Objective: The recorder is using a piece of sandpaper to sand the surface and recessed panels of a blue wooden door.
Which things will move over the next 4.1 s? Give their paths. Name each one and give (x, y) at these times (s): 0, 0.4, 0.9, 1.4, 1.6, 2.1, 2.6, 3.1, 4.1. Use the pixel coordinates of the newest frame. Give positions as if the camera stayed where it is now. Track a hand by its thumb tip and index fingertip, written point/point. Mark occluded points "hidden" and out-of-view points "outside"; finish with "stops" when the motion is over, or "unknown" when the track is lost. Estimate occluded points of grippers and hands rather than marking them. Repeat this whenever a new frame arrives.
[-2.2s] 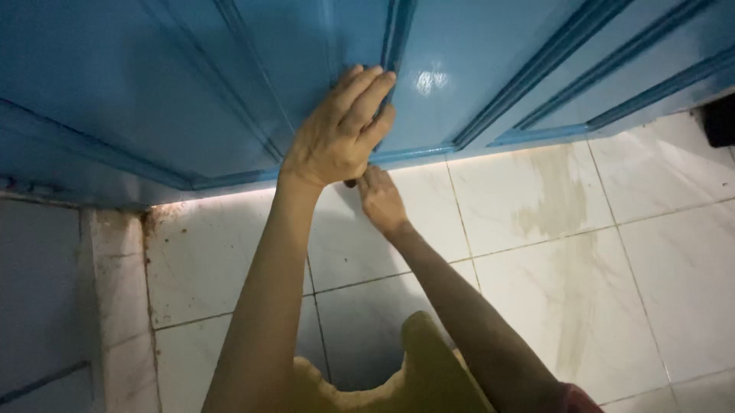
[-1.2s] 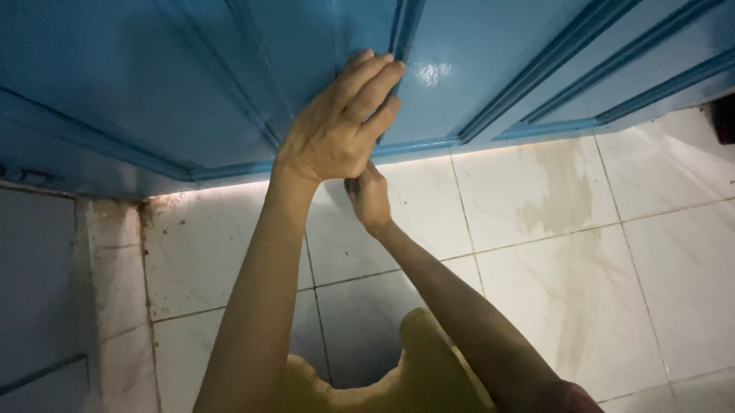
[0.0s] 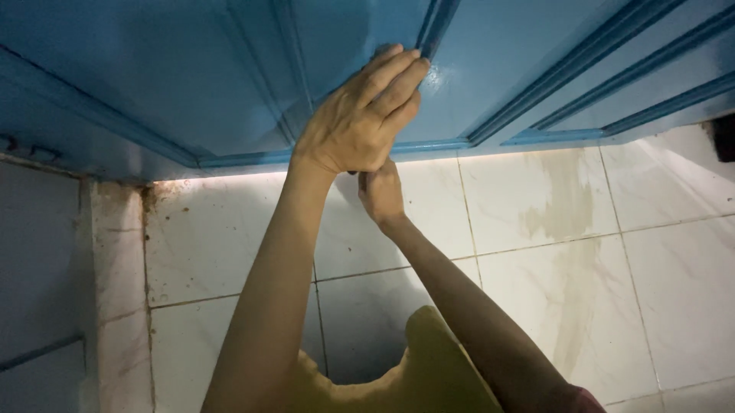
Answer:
dark maroon sandpaper piece: (359, 178) (351, 181) (361, 182) (371, 180) (351, 187) (348, 187) (353, 177) (348, 179) (346, 188)
right hand: (369, 174)/(367, 164) (363, 174)/(357, 168) (364, 169)/(359, 165) (372, 173)/(367, 167) (361, 178)/(359, 168) (358, 183)/(356, 177) (363, 186)/(357, 176) (363, 185)/(359, 173) (359, 189)/(351, 176)

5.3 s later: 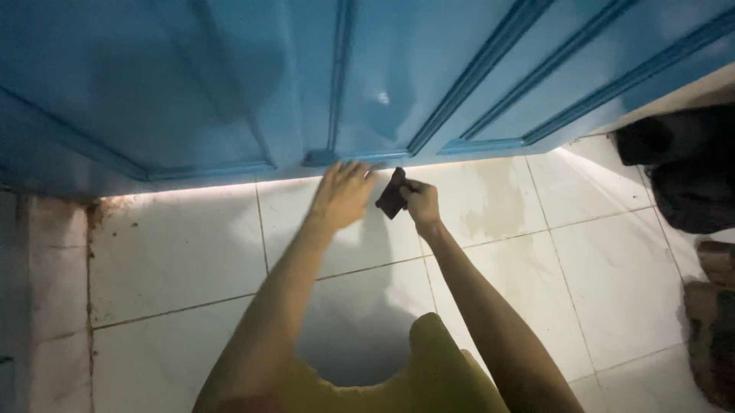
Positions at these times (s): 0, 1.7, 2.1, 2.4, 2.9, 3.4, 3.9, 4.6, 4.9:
dark maroon sandpaper piece: (393, 194) (382, 196) (367, 183) (378, 176) (391, 164) (381, 166) (394, 165) (398, 177) (406, 186)
left hand: (363, 192)/(372, 177) (379, 196)/(376, 195) (370, 187)/(368, 191) (376, 176)/(374, 174) (394, 169)/(393, 159) (389, 172)/(390, 165) (387, 166)/(386, 162) (385, 188)/(386, 168) (393, 193)/(393, 166)

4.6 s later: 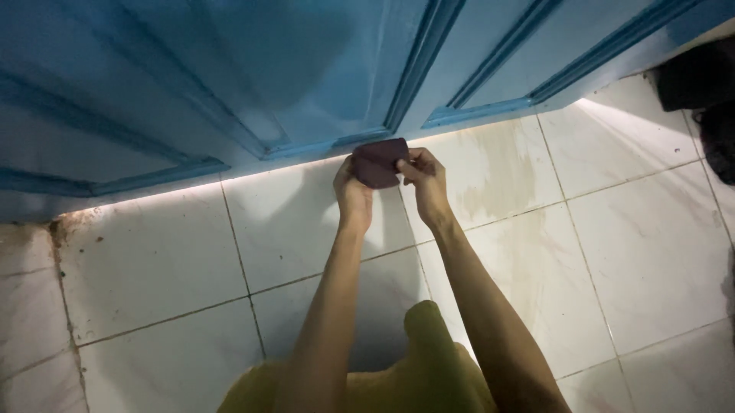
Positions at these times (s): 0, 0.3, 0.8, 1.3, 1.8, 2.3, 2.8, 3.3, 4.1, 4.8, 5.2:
dark maroon sandpaper piece: (379, 163) (389, 173) (392, 167) (372, 170) (380, 157) (381, 179) (369, 158) (378, 155) (375, 160) (365, 159) (375, 163)
left hand: (365, 176)/(365, 152) (373, 183)/(372, 149) (378, 161)/(382, 156) (368, 162)/(363, 155) (383, 154)/(378, 152) (373, 158)/(371, 161) (372, 158)/(368, 160) (378, 157)/(377, 162) (379, 157)/(380, 161) (362, 148)/(365, 156) (371, 147)/(372, 154)
right hand: (404, 159)/(401, 156) (399, 163)/(399, 156) (397, 164)/(404, 151) (418, 159)/(415, 147) (422, 160)/(421, 148) (425, 164)/(426, 150) (422, 165)/(423, 150) (422, 166)/(423, 153) (422, 171)/(422, 158) stops

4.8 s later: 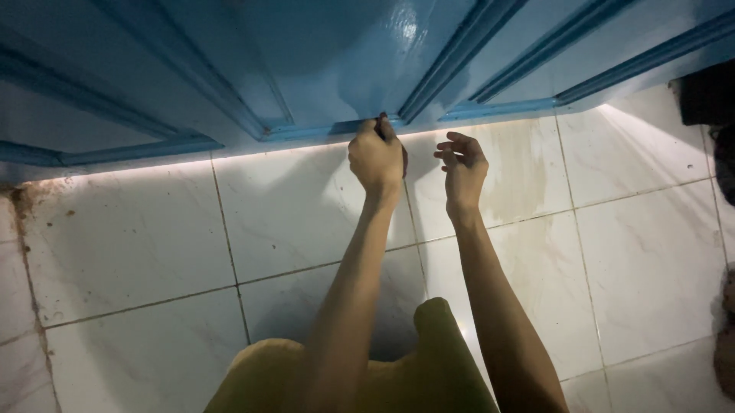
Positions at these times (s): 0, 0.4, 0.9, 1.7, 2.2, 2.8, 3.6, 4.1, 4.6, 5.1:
dark maroon sandpaper piece: (387, 130) (397, 136) (421, 145) (399, 151) (393, 129) (402, 128) (396, 122) (389, 124) (406, 127) (365, 132)
left hand: (386, 117)/(387, 127) (394, 117)/(394, 124) (397, 115)/(401, 125) (394, 119)/(393, 128) (394, 122)/(394, 129) (404, 124)/(398, 127) (399, 139)/(390, 122) (394, 132)/(390, 124) (401, 129)/(400, 128) (368, 124)/(362, 130)
right hand: (446, 150)/(448, 135) (446, 152)/(447, 137) (447, 152)/(448, 139) (457, 150)/(458, 136) (453, 154)/(454, 140) (452, 154)/(452, 140) (452, 154)/(452, 141) (449, 155)/(448, 143) (444, 154)/(443, 143) (408, 153)/(428, 115)

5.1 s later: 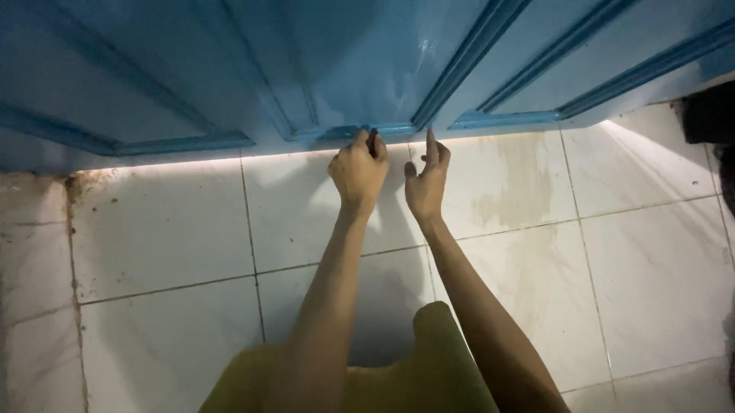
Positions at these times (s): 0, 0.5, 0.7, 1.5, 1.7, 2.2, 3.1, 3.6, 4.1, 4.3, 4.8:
dark maroon sandpaper piece: (373, 142) (385, 175) (381, 188) (290, 216) (274, 199) (201, 161) (241, 162) (177, 173) (221, 137) (204, 137) (224, 135)
left hand: (377, 135)/(371, 141) (385, 142)/(376, 149) (394, 153)/(384, 152) (284, 195)/(285, 194) (258, 180)/(262, 185) (199, 150)/(197, 153) (242, 161)/(241, 159) (196, 133)/(191, 127) (215, 135)/(215, 134) (206, 132)/(207, 133) (223, 132)/(218, 129)
right hand: (411, 165)/(431, 130) (403, 158)/(397, 149) (400, 164)/(389, 150) (291, 205)/(288, 205) (283, 196)/(283, 176) (307, 173)/(313, 155) (311, 194)/(317, 190) (313, 199)/(317, 193) stops

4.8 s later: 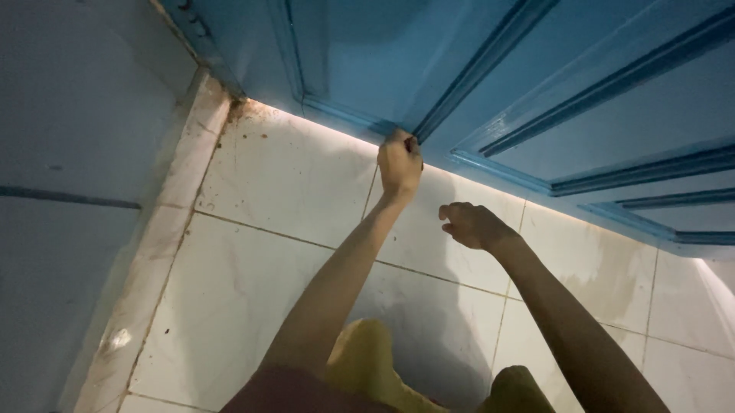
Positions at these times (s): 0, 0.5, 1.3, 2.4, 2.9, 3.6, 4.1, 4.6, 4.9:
dark maroon sandpaper piece: (412, 146) (410, 186) (422, 180) (407, 161) (411, 147) (425, 165) (419, 149) (390, 133) (405, 152)
left hand: (414, 143)/(410, 140) (408, 145)/(409, 145) (418, 151)/(418, 150) (408, 143)/(406, 143) (412, 140)/(413, 138) (416, 132)/(416, 134) (413, 138)/(413, 137) (386, 126)/(386, 123) (395, 131)/(396, 127)

